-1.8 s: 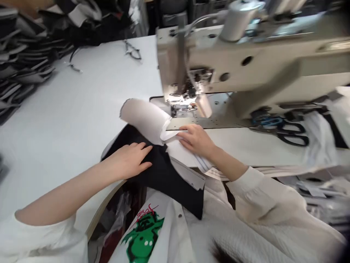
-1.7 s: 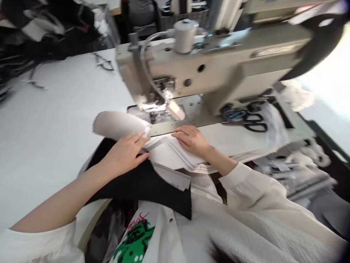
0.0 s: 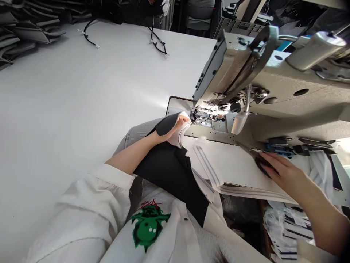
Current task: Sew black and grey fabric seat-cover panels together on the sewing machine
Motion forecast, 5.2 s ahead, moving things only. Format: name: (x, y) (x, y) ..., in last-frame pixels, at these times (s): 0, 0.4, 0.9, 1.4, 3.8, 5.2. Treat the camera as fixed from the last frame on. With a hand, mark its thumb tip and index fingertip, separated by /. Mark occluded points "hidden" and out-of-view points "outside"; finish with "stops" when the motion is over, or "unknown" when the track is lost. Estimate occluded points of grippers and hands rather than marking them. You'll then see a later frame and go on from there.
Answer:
black and grey fabric panel: (164, 162) (171, 165) (140, 137) (148, 125) (165, 194) (178, 197)
long black panel with orange stripe: hidden outside outside outside (140, 133) (162, 143)
black-handled scissors: (260, 159) hidden hidden hidden (273, 161) (273, 161)
left hand: (182, 120)/(187, 121) (170, 167)/(175, 151) (125, 116)/(123, 117) outside (177, 131)/(177, 126) (182, 135)/(189, 125)
right hand: (261, 164)/(255, 154) (189, 156)/(181, 148) (139, 139)/(129, 134) (146, 115)/(146, 108) (165, 170)/(165, 174) (186, 174)/(180, 173)

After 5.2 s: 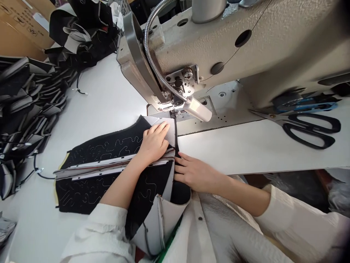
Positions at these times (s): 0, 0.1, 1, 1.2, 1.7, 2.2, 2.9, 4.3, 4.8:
black and grey fabric panel: (172, 205) (172, 203) (173, 201) (174, 201) (176, 203) (178, 198) (174, 171) (169, 163) (169, 163)
long black panel with orange stripe: (112, 167) (112, 168) (116, 164) (116, 164) (117, 166) (117, 159) (117, 139) (115, 139) (114, 141)
left hand: (163, 139)/(170, 126) (164, 139)/(170, 125) (174, 131)/(173, 118) (175, 129)/(174, 118) (173, 140)/(170, 130) (171, 139)/(174, 137) (170, 121)/(174, 118) (173, 126)/(176, 118) (172, 125)/(176, 119)
right hand: (179, 177)/(174, 178) (180, 176)/(176, 177) (183, 170)/(177, 170) (186, 169)/(179, 168) (188, 193)/(178, 181) (186, 185)/(178, 181) (182, 154)/(174, 154) unknown

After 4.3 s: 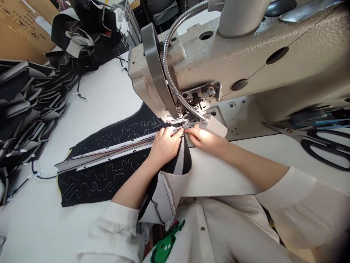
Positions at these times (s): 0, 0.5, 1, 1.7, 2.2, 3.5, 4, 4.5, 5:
black and grey fabric panel: (175, 179) (175, 178) (175, 179) (176, 180) (176, 186) (176, 174) (172, 174) (171, 176) (175, 176)
long black panel with orange stripe: (118, 152) (116, 154) (117, 154) (118, 153) (127, 148) (121, 151) (120, 148) (121, 148) (128, 147)
left hand: (179, 138)/(182, 129) (179, 138)/(181, 130) (181, 141)/(177, 131) (181, 139)/(176, 128) (178, 161)/(177, 138) (175, 145)/(180, 130) (177, 149)/(178, 130) (177, 145)/(177, 127) (172, 150)/(179, 134)

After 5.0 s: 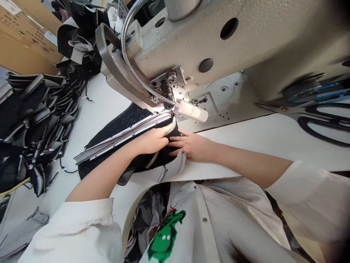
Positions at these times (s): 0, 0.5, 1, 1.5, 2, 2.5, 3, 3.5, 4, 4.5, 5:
black and grey fabric panel: (170, 162) (164, 159) (172, 142) (176, 131) (178, 127) (177, 124) (176, 125) (117, 92) (119, 90) (127, 83) (123, 82)
long black panel with orange stripe: (124, 137) (123, 133) (125, 134) (125, 131) (120, 130) (118, 137) (117, 138) (124, 141) (121, 146) (120, 157) (114, 160)
left hand: (164, 138)/(172, 123) (157, 140)/(167, 125) (163, 142)/(171, 127) (163, 135)/(171, 121) (163, 130)/(173, 121) (168, 125)/(174, 118) (158, 131)/(168, 126) (161, 125)/(173, 119) (161, 121)/(172, 115) (163, 119)/(169, 119) (159, 119)/(164, 122)
right hand: (179, 154)/(169, 155) (186, 178)/(175, 168) (174, 174)/(165, 157) (168, 164)/(165, 143) (167, 157)/(164, 137) (161, 155)/(164, 136) (164, 158)/(163, 140) (161, 153)/(159, 138) (163, 147)/(160, 145) stops

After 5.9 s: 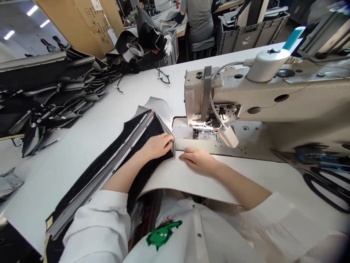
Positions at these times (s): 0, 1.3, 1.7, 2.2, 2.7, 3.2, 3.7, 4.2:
black and grey fabric panel: (157, 110) (158, 113) (138, 104) (159, 122) (162, 116) (163, 122) (160, 120) (170, 145)
long black panel with orange stripe: (112, 169) (119, 168) (46, 157) (102, 169) (107, 165) (100, 172) (97, 172) (105, 151)
left hand: (170, 142)/(171, 143) (115, 135)/(107, 132) (102, 144)/(101, 134) (141, 149)/(143, 140) (148, 128)/(149, 122) (139, 142)/(139, 133) (139, 142)/(138, 135) unknown
right hand: (185, 157)/(179, 159) (185, 157)/(180, 159) (183, 158)/(178, 158) (164, 160)/(157, 155) (161, 150)/(156, 136) (176, 137)/(175, 122) (151, 146)/(140, 146) (184, 161)/(175, 151)

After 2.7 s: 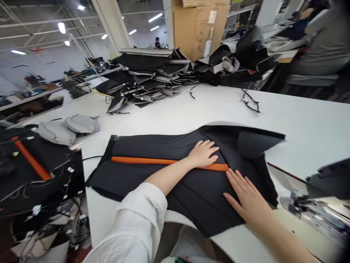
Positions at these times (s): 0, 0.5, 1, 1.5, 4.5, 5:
black and grey fabric panel: (249, 157) (252, 168) (250, 163) (257, 209) (214, 203) (244, 219)
long black panel with orange stripe: (159, 167) (153, 170) (157, 174) (182, 165) (204, 139) (225, 153)
left hand: (217, 157)/(218, 149) (202, 166)/(205, 156) (198, 165)/(199, 155) unknown
right hand: (226, 195)/(227, 173) (264, 199)/(274, 180) (242, 201)/(222, 186) (276, 252)/(260, 221) (259, 241)/(242, 228) unknown

